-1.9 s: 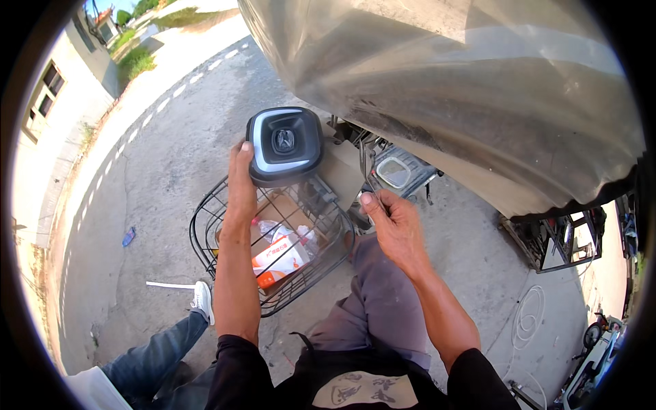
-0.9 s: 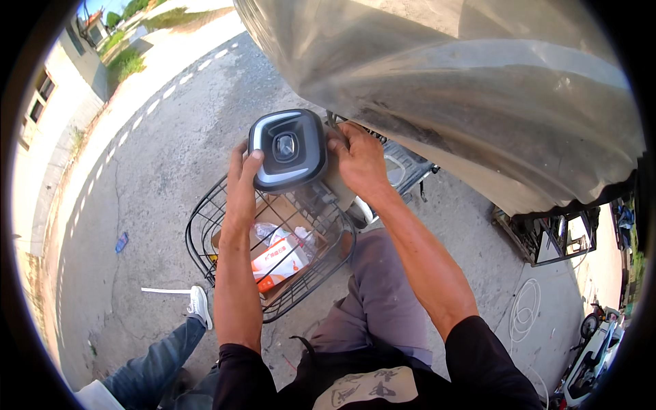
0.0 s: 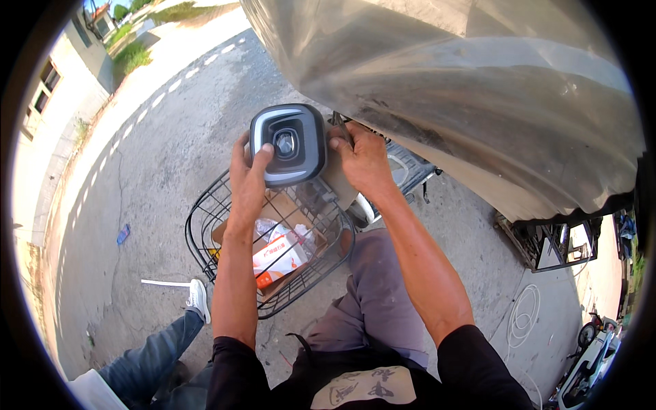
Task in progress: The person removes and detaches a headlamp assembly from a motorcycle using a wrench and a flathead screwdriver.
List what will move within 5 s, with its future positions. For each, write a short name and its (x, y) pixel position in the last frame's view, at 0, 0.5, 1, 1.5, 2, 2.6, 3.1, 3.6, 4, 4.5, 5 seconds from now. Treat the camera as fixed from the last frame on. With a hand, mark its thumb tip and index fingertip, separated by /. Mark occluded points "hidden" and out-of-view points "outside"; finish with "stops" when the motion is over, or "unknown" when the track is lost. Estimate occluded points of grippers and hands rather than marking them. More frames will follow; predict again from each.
black square headlamp assembly: (288, 145) (285, 141) (284, 143) (282, 145) (273, 148) (276, 146) (278, 147) (283, 147) (298, 150) (318, 156) (322, 156)
flat metal forked wrench tool: (344, 133) (336, 133) (334, 134) (331, 137) (328, 139) (324, 141) (331, 146) (335, 141) (356, 135) hidden hidden
left hand: (268, 146)/(252, 132) (263, 140)/(257, 131) (261, 142)/(258, 132) (259, 142)/(255, 132) (248, 140)/(253, 134) (257, 143)/(251, 128) (260, 142)/(252, 124) (257, 155)/(241, 124) (281, 176)/(259, 127) (327, 220)/(260, 140) (331, 212)/(268, 145)
right hand: (334, 140)/(336, 133) (331, 144)/(334, 135) (330, 143)/(331, 124) (327, 145)/(330, 120) (320, 142)/(320, 126) (325, 140)/(325, 123) (328, 145)/(332, 128) (331, 145)/(332, 127) (351, 139)/(344, 129) (346, 144)/(345, 134) (350, 140)/(348, 134)

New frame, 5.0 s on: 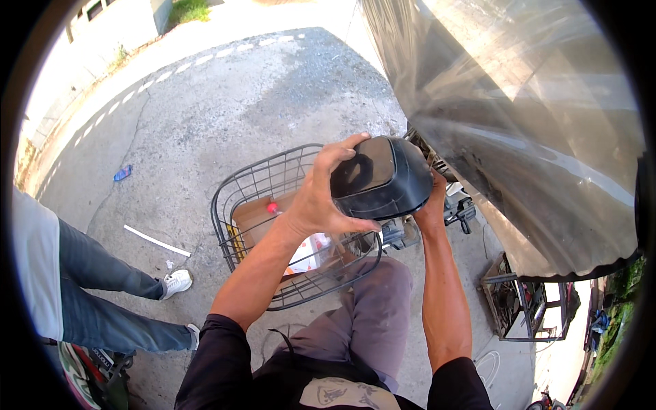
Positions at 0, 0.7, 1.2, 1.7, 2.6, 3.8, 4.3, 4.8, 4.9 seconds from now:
black square headlamp assembly: (381, 177) (355, 152) (348, 150) (345, 147) (344, 149) (345, 148) (349, 138) stops
flat metal forked wrench tool: hidden (405, 165) (396, 155) (393, 156) (394, 163) (391, 160) (394, 156) (397, 157) (401, 158)
left hand: (377, 228)/(355, 150) (315, 134)/(334, 138) (326, 146)/(326, 140) (321, 144)/(324, 141) (315, 140)/(322, 146) (321, 143)/(313, 135) (315, 129)/(312, 131) (324, 135)/(310, 123) (326, 139)/(312, 123)
right hand: (403, 171)/(402, 166) (395, 165)/(394, 162) (391, 160)/(393, 152) (388, 159)/(391, 153) (389, 163)/(393, 151) (382, 161)/(392, 143) (386, 160)/(392, 145) (388, 160)/(392, 149) (388, 161)/(392, 151)

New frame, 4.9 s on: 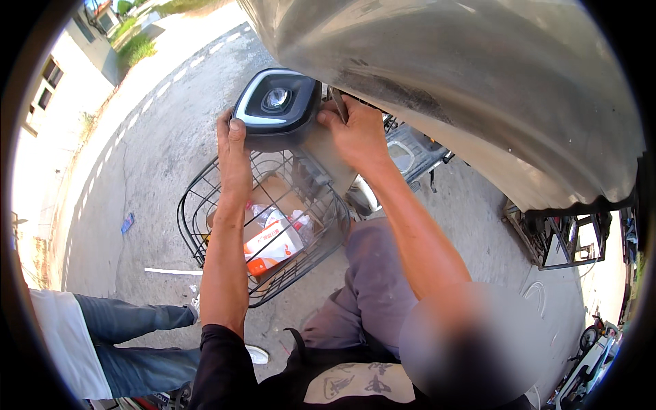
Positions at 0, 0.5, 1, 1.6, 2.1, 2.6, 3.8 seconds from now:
flat metal forked wrench tool: (339, 106) (351, 103) (351, 104) (352, 107) (350, 107) (361, 132) (310, 124)
left hand: (243, 121)/(239, 110) (246, 132)/(240, 103) (245, 132)/(239, 106) (244, 133)/(241, 109) (241, 128)/(244, 111) (271, 138)/(247, 107) (296, 163)/(257, 97)
right hand: (324, 115)/(328, 102) (336, 115)/(333, 108) (335, 114)/(334, 110) (333, 116)/(333, 110) (331, 116)/(334, 110) (341, 140)/(350, 124) (284, 147)/(316, 142)

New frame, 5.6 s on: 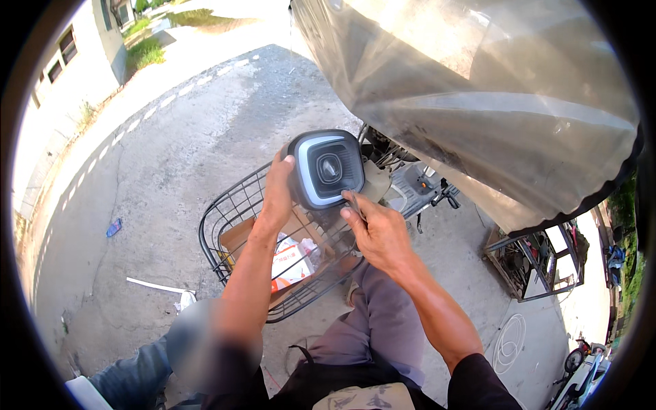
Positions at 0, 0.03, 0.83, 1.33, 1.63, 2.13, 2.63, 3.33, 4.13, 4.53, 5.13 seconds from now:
black square headlamp assembly: (324, 169) (324, 168) (325, 172) (324, 172) (323, 171) (330, 174) (332, 176) (331, 173) (331, 174) (336, 176) (336, 178)
flat metal forked wrench tool: (358, 209) (358, 209) (394, 205) (392, 211) (390, 211) (398, 205) (406, 217) (389, 217) (402, 205) (406, 215) (412, 220)
right hand: (346, 212)/(349, 192) (346, 212)/(349, 193) (372, 202)/(375, 182) (367, 207)/(366, 182) (366, 204)/(364, 177) (375, 208)/(365, 177) (371, 217)/(370, 215) (362, 210)/(370, 191) (382, 202)/(385, 184) (387, 216)/(373, 195) (371, 217)/(357, 191)

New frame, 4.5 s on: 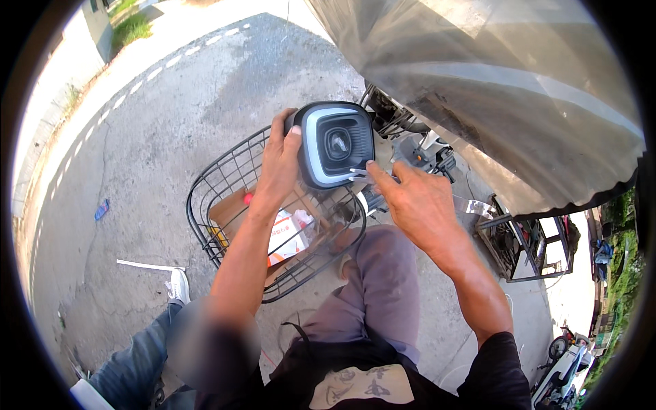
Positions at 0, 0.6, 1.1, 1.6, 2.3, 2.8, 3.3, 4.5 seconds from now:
black square headlamp assembly: (334, 145) (335, 146) (334, 148) (332, 147) (332, 151) (326, 149) (320, 147) (323, 143)
flat metal forked wrench tool: (410, 189) (417, 194) (414, 190) (411, 184) (387, 234) (370, 220) (369, 212) (372, 194)
left hand: (294, 127)/(293, 111) (299, 128)/(295, 107) (302, 127)/(298, 105) (299, 127)/(296, 105) (306, 133)/(297, 106) (295, 135)/(289, 108) (286, 133)/(280, 106) (284, 119)/(285, 108)
right hand: (390, 188)/(375, 165) (373, 189)/(359, 161) (360, 188)/(359, 174) (349, 186)/(343, 172) (346, 204)/(348, 191) (371, 232)/(366, 220) (369, 222)/(367, 197) (375, 205)/(371, 182)

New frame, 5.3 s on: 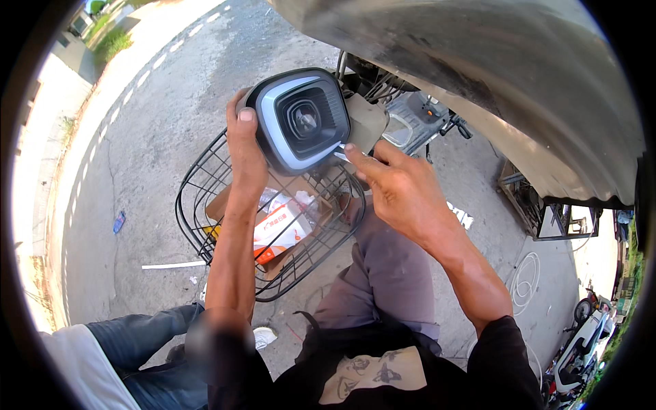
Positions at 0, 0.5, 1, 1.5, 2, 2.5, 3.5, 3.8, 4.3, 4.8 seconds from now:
black square headlamp assembly: (298, 121) (291, 115) (287, 113) (294, 116) (289, 115) (291, 119) (294, 119) (295, 117) (293, 117) (290, 113)
flat metal forked wrench tool: (384, 176) (366, 166) (374, 162) (368, 161) (376, 163) (360, 166) (358, 160) (353, 166) (367, 167) (344, 163)
left hand: (245, 106)/(250, 90) (232, 102)/(253, 90) (230, 97)/(261, 91) (234, 100)/(260, 87) (232, 98)/(268, 87) (235, 108)/(247, 91) (235, 107)/(246, 95) (238, 104)/(247, 92) (235, 107)/(250, 96) (233, 100)/(256, 91)
right hand: (365, 174)/(350, 152) (361, 172)/(343, 142) (371, 166)/(341, 140) (359, 170)/(345, 144) (364, 167)/(343, 144) (354, 174)/(339, 144) (361, 172)/(345, 143) (356, 175)/(342, 148) (368, 175)/(333, 146) (347, 174)/(333, 143)

